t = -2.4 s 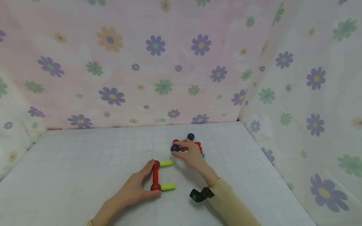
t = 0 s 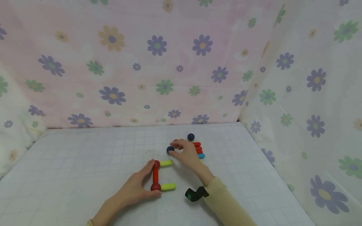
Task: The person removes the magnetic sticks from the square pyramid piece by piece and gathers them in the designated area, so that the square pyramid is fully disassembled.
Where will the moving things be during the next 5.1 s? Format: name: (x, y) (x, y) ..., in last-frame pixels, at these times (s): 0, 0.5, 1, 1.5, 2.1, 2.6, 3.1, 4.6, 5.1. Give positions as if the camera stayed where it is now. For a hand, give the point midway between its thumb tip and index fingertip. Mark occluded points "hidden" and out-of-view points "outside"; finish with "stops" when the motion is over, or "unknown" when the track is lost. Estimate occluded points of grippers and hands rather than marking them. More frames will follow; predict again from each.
yellow-green magnetic stick: (166, 163) (166, 163) (166, 164) (167, 165) (168, 167) (168, 167) (168, 167) (201, 166) (201, 166)
right hand: (174, 149) (170, 160) (167, 166) (164, 168) (163, 169) (164, 168) (164, 169) (199, 167) (202, 168)

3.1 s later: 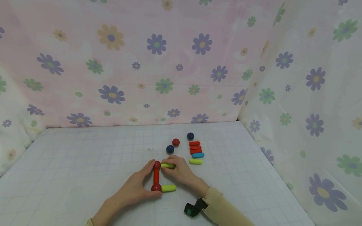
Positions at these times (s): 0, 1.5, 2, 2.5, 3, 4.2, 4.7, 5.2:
yellow-green magnetic stick: (168, 166) (200, 165) (201, 165) (200, 164) stops
right hand: (164, 168) (199, 166) (201, 167) (203, 165) (205, 163) (185, 163) (168, 182) (166, 189)

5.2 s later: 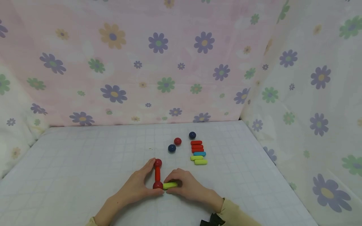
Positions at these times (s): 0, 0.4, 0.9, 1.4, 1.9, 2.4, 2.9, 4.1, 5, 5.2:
yellow-green magnetic stick: (170, 185) (170, 184) (171, 184) (171, 184) (172, 184) (174, 180) (191, 169) (203, 167) stops
right hand: (167, 188) (167, 187) (166, 188) (166, 188) (167, 188) (169, 182) (190, 171) (208, 167) (206, 161) (192, 161)

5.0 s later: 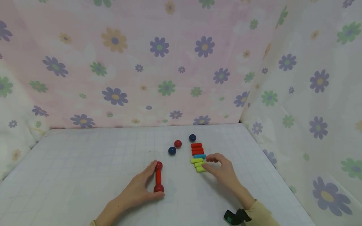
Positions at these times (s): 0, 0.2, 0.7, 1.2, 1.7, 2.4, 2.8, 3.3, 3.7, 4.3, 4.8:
red magnetic ball: (159, 166) (159, 166) (161, 165) (170, 168) (178, 172) (178, 172) (178, 172) (180, 172) (181, 160) (181, 152) (179, 153)
red magnetic ball: (159, 189) (159, 189) (158, 189) (152, 184) (154, 176) stops
red magnetic stick: (158, 177) (158, 177) (159, 178) (161, 177) (166, 175) stops
right hand: (206, 164) (192, 164) (162, 166) (170, 169) (177, 173) (177, 174) (177, 175) (179, 174) (180, 161) (182, 152) (182, 154)

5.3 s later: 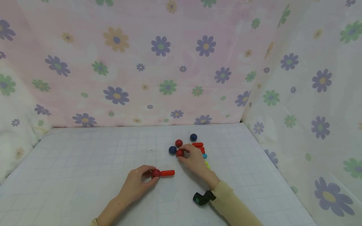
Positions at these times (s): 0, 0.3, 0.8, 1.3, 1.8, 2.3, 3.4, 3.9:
red magnetic stick: (168, 173) (168, 173) (167, 173) (167, 173) (167, 173) (167, 173) (193, 178) (198, 178)
right hand: (182, 154) (182, 153) (171, 159) (162, 175) (163, 175) (164, 175) (190, 181) (195, 181)

